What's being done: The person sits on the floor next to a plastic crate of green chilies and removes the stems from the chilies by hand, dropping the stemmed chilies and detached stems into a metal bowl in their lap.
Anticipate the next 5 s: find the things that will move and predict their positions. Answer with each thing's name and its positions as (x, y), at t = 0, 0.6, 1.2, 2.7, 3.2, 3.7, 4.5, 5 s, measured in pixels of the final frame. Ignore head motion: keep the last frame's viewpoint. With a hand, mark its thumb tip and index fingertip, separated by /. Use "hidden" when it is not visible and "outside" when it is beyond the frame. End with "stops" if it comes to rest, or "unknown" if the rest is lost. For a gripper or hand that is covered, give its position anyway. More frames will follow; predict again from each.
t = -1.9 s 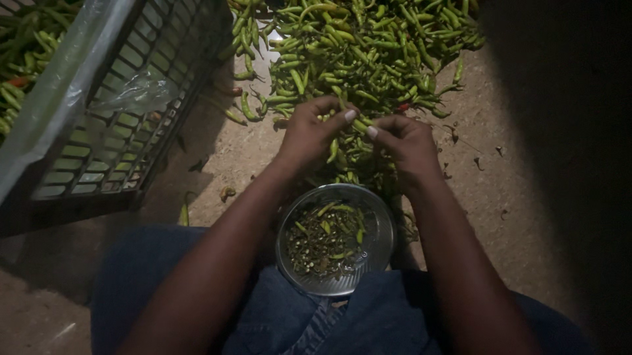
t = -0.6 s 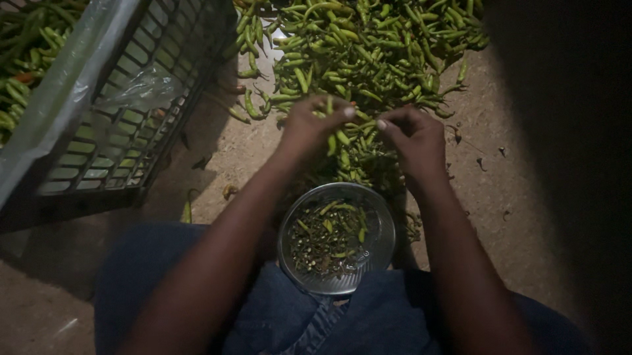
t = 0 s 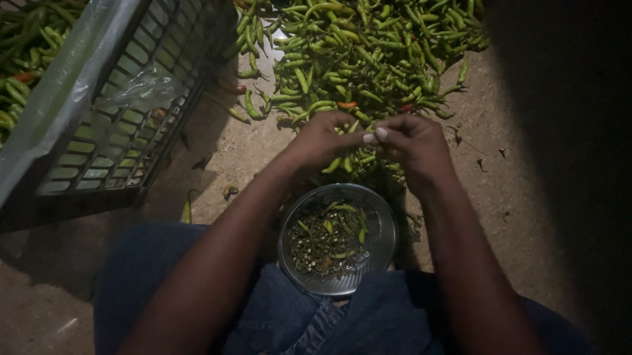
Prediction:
bunch of green chilies: (338, 150) (330, 129) (328, 130) (343, 147) (328, 131) (327, 128) (333, 134) (340, 142)
small green chili: hidden hidden hidden hidden hidden (383, 124) (418, 106) hidden
left hand: (371, 137)/(365, 142) (339, 105)/(345, 97) (341, 107)/(343, 104) (365, 125)/(364, 123) (343, 101)/(346, 102) (338, 92)/(345, 97) (349, 101)/(347, 110) (358, 113)/(355, 119)
right hand: (379, 132)/(380, 129) (359, 151)/(354, 117) (363, 145)/(364, 139) (377, 133)/(372, 138) (389, 119)/(400, 133) (358, 171)/(390, 133) (398, 113)/(407, 103) (382, 120)/(387, 114)

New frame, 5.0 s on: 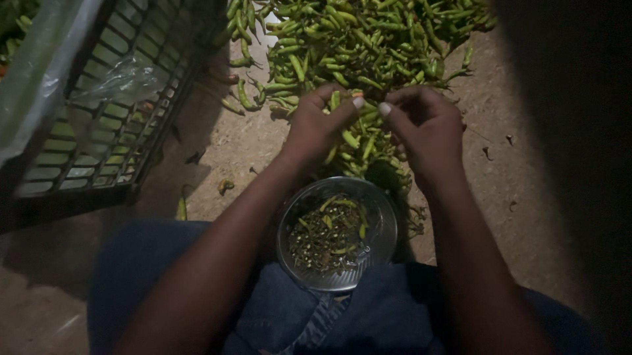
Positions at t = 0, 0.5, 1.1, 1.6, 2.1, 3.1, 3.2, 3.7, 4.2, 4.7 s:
bunch of green chilies: (340, 132) (341, 133) (342, 133) (338, 121) (345, 139) (344, 122) (336, 110) (334, 132) (342, 146) (339, 143)
short green chili: hidden hidden hidden hidden hidden hidden hidden (375, 101) (373, 115) (374, 124)
left hand: (358, 102)/(355, 107) (361, 104)/(357, 110) (362, 103)/(358, 108) (348, 88)/(350, 94) (367, 113)/(376, 106) (357, 90)/(360, 93) (339, 77)/(347, 78) (353, 99)/(354, 100) (370, 121)/(373, 122) (366, 129)/(368, 127)
right hand: (384, 108)/(389, 102) (368, 116)/(373, 111) (369, 118)/(372, 113) (397, 105)/(396, 100) (384, 109)/(384, 110) (398, 105)/(398, 110) (380, 118)/(384, 115) (378, 117)/(375, 120) (381, 114)/(377, 106) (386, 117)/(386, 111)

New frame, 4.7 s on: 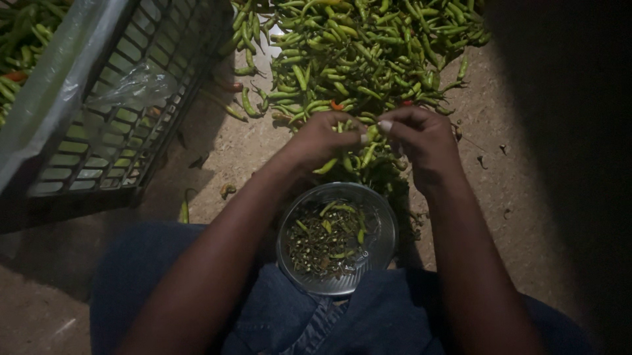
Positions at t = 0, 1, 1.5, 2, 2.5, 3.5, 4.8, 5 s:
bunch of green chilies: (338, 151) (339, 152) (353, 139) (329, 128) (329, 136) (335, 140) stops
slender green chili: hidden hidden hidden hidden hidden hidden (392, 102) (380, 107)
left hand: (365, 137)/(366, 136) (371, 142)/(368, 137) (377, 151)/(373, 141) (336, 109)/(341, 104) (348, 109)/(343, 108) (353, 133)/(348, 128) (363, 126)/(362, 123) (362, 125)/(361, 122)
right hand: (384, 126)/(383, 120) (382, 120)/(383, 122) (407, 106)/(404, 127) (366, 153)/(377, 152) (366, 144)/(370, 133) (359, 140)/(364, 134) (384, 112)/(372, 121) (374, 118)/(363, 127)

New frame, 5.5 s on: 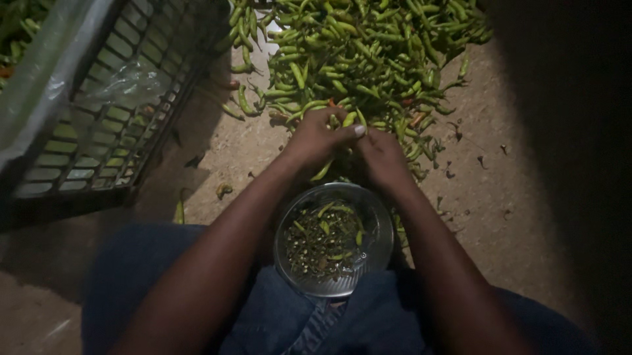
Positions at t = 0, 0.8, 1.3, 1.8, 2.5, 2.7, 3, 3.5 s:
bunch of green chilies: (336, 143) (332, 130) (337, 138) (338, 130) (337, 120) (324, 109) (310, 111) (320, 125)
slender green chili: (360, 117) (355, 116) (356, 115) (358, 111) (364, 114) (338, 90) hidden hidden
left hand: (361, 129)/(353, 115) (332, 101)/(341, 108) (348, 119)/(351, 112) (346, 111)/(346, 108) (352, 117)/(346, 114) (326, 95)/(326, 93) (309, 91)/(316, 84) (331, 102)/(341, 97)
right hand: (359, 132)/(350, 145) (376, 119)/(369, 111) (366, 127)/(367, 115) (373, 122)/(375, 113) (398, 114)/(401, 124) (405, 116)/(412, 110) (363, 154)/(361, 141) (383, 122)/(381, 112)

